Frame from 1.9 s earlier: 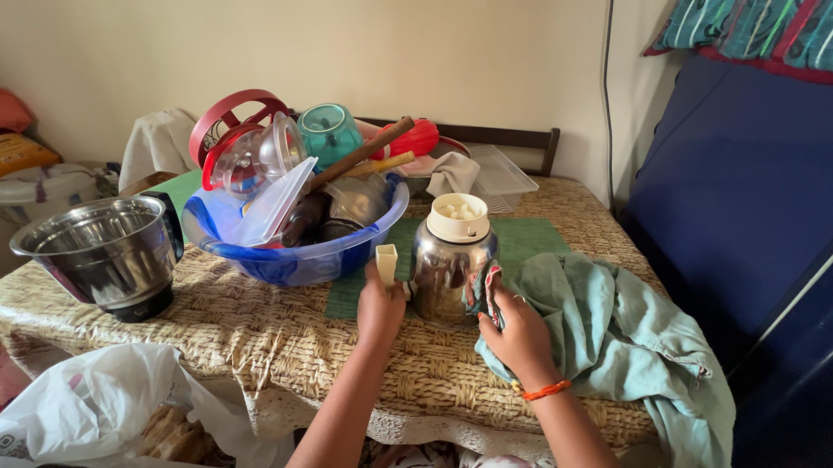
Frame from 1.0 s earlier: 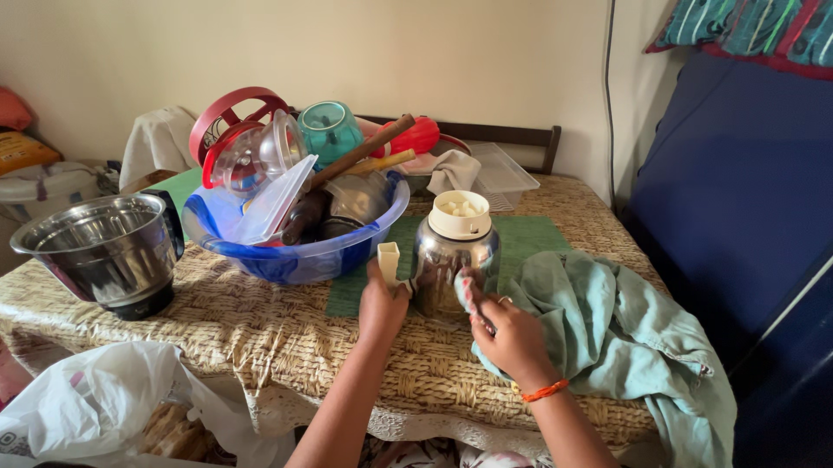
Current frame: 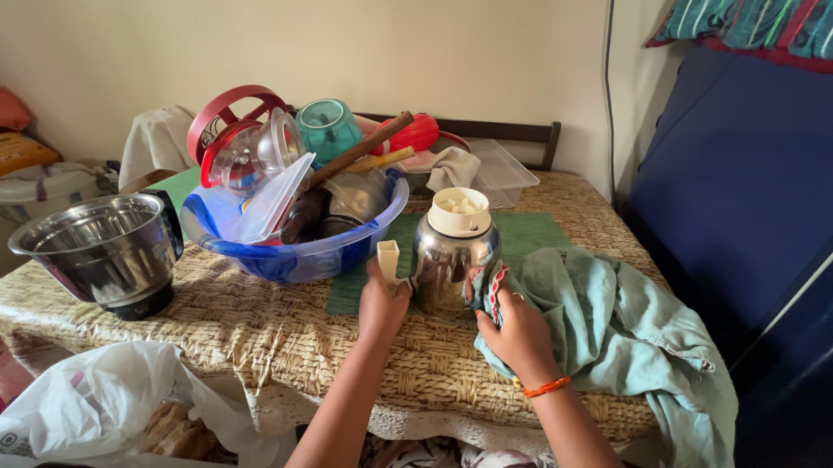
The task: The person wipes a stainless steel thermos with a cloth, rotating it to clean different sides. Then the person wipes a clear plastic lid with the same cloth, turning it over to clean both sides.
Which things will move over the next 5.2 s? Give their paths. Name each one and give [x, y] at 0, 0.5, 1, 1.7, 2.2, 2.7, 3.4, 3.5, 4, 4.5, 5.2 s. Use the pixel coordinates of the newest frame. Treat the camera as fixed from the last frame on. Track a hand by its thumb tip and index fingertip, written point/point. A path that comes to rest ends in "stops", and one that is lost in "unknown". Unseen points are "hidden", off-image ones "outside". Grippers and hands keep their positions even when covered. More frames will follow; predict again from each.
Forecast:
steel jar with cream handle and base: [456, 256] [456, 255] [456, 256] [458, 265] [456, 263] [453, 258] [453, 255] [453, 255] [437, 246] [445, 255] [451, 263]
left hand: [402, 282]/[379, 253] [403, 283]/[379, 253] [406, 277]/[385, 262] [428, 292]/[415, 287] [423, 291]/[407, 273] [426, 294]/[409, 272] [431, 290]/[413, 295] [431, 287]/[415, 292] [406, 274]/[401, 278] [415, 294]/[407, 293] [418, 295]/[404, 293]
right hand: [479, 314]/[496, 300] [479, 315]/[499, 306] [478, 315]/[498, 305] [493, 310]/[506, 280] [475, 287]/[497, 252] [443, 285]/[488, 246] [465, 324]/[488, 302] [472, 323]/[490, 296] [468, 336]/[460, 316] [502, 301]/[499, 278] [498, 309]/[493, 304]

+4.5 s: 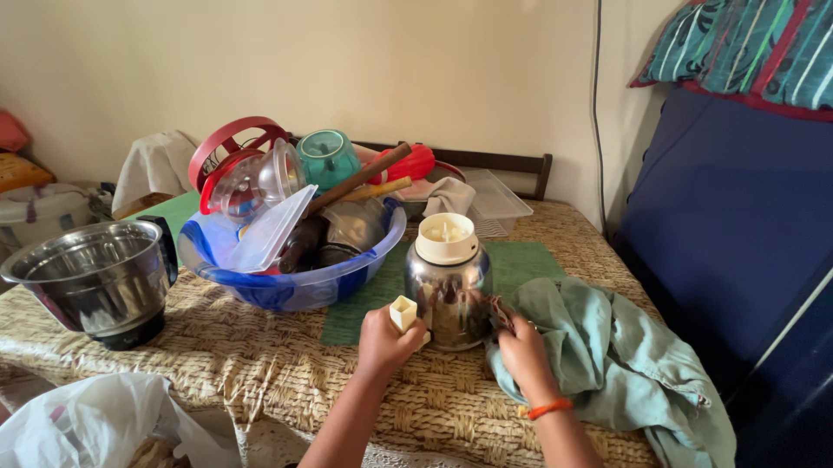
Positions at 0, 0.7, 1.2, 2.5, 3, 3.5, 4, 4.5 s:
pale green cloth with red trim: [609, 358] [610, 355] [608, 349] [645, 331] [636, 377] [621, 377] [620, 377] [630, 373]
left hand: [418, 320]/[410, 319] [421, 321]/[407, 319] [420, 317]/[408, 314] [419, 314]/[409, 308] [426, 319]/[412, 316] [425, 322]/[410, 317] [423, 323]/[411, 318] [448, 337]/[436, 327]
right hand: [504, 327]/[500, 304] [499, 335]/[494, 329] [490, 361]/[486, 359] [633, 277]/[617, 290] [534, 300]/[531, 302] [472, 299]/[473, 285] [470, 297]/[488, 286] [478, 296]/[498, 279]

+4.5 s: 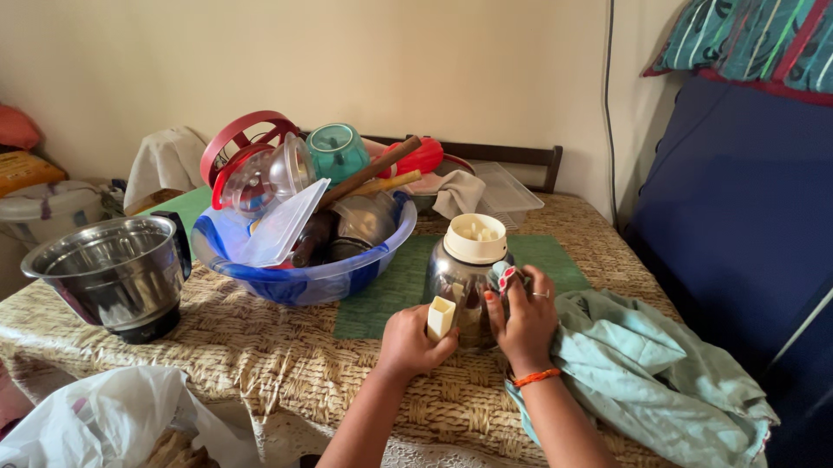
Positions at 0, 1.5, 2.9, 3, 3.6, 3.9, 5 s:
left hand: [455, 333]/[443, 323] [449, 329]/[440, 313] [405, 296]/[379, 256] [419, 293]/[389, 257] [448, 309]/[417, 283] [448, 308]/[419, 281] [433, 302]/[418, 293]
right hand: [486, 292]/[505, 275] [498, 290]/[529, 255] [493, 309]/[507, 281] [478, 317]/[491, 288] [501, 300]/[510, 281] [490, 304]/[498, 285] [513, 285]/[502, 282]

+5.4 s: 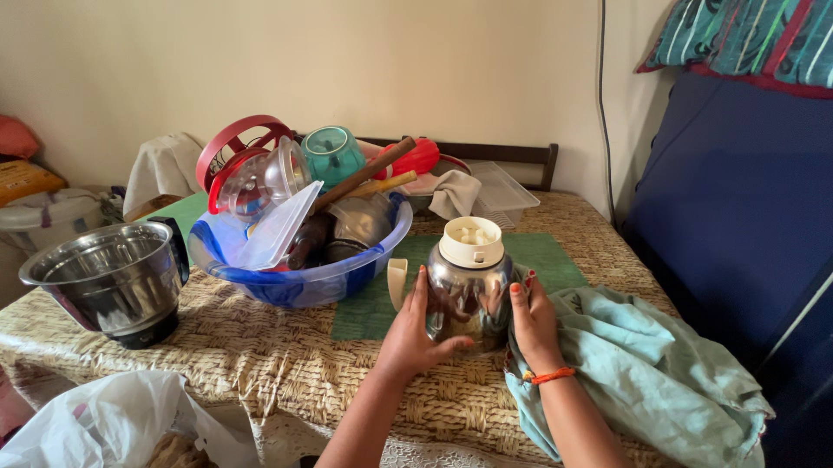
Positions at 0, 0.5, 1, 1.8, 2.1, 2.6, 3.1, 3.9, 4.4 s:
left hand: [470, 345]/[414, 267] [463, 344]/[410, 269] [467, 351]/[417, 268] [463, 341]/[410, 266] [464, 341]/[411, 266] [464, 341]/[411, 265] [463, 341]/[410, 266] [462, 345]/[410, 267] [446, 326]/[415, 275]
right hand: [515, 286]/[511, 278] [500, 295]/[497, 269] [517, 288]/[522, 291] [473, 306]/[487, 286] [482, 301]/[498, 280] [498, 289]/[519, 264] [490, 291]/[511, 262] [478, 306]/[510, 264] [486, 301]/[510, 267]

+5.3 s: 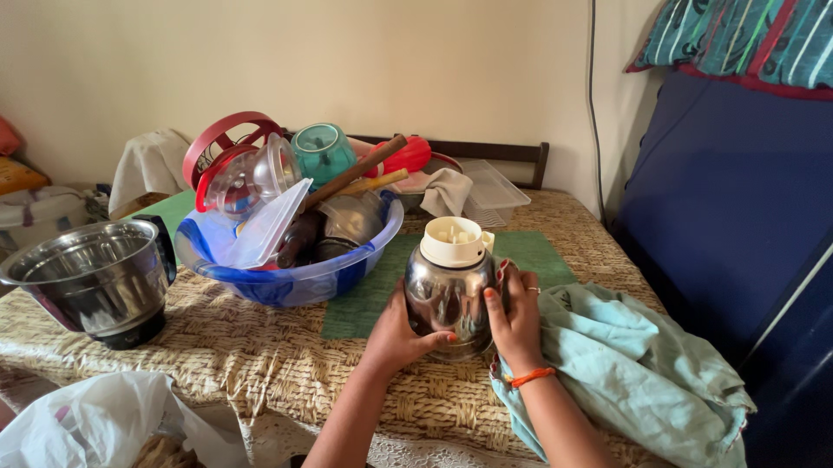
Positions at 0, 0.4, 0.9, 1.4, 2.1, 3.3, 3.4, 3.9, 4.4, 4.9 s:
steel jar with cream handle and base: [450, 286] [449, 287] [454, 266] [452, 268] [449, 270] [451, 279] [451, 278] [450, 275] [447, 277] [440, 276]
left hand: [454, 341]/[407, 273] [454, 341]/[413, 276] [448, 327]/[394, 259] [444, 325]/[391, 257] [444, 327]/[394, 257] [433, 322]/[411, 262] [433, 322]/[412, 262] [437, 321]/[415, 265] [442, 325]/[422, 269] [457, 329]/[431, 269]
right hand: [488, 290]/[503, 264] [480, 294]/[492, 269] [485, 300]/[507, 262] [477, 301]/[503, 272] [521, 277]/[520, 260] [504, 334]/[516, 320] [504, 335]/[514, 321] [488, 335]/[501, 332] [487, 340]/[496, 340] [493, 336]/[502, 321]

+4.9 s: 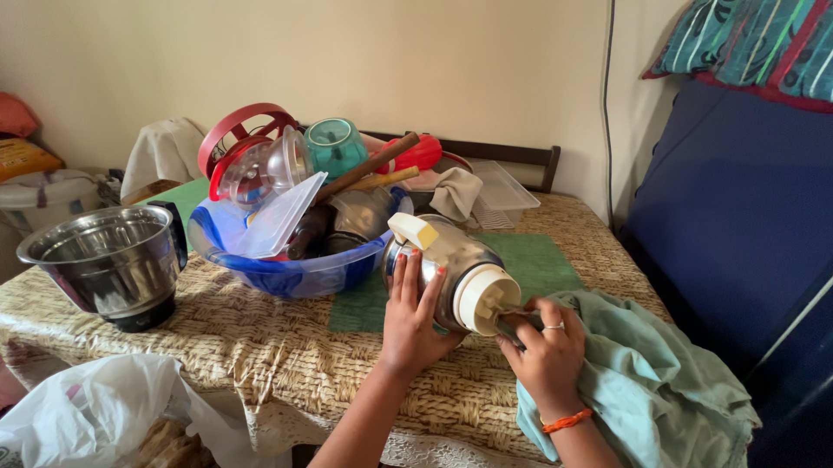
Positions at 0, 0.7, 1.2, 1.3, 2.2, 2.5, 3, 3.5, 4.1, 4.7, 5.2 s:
left hand: [466, 328]/[443, 267] [460, 328]/[441, 268] [463, 333]/[446, 270] [464, 333]/[446, 270] [469, 337]/[438, 266] [470, 339]/[436, 267] [466, 332]/[439, 267] [468, 337]/[452, 270] [463, 323]/[420, 252] stops
right hand: [502, 337]/[512, 322] [471, 339]/[474, 329] [503, 346]/[504, 343] [508, 343]/[511, 343] [483, 350]/[481, 345] [474, 355]/[468, 336] [473, 341]/[470, 322] [483, 328]/[480, 319] [461, 355]/[453, 322] [534, 332]/[517, 311] [501, 336]/[503, 308]

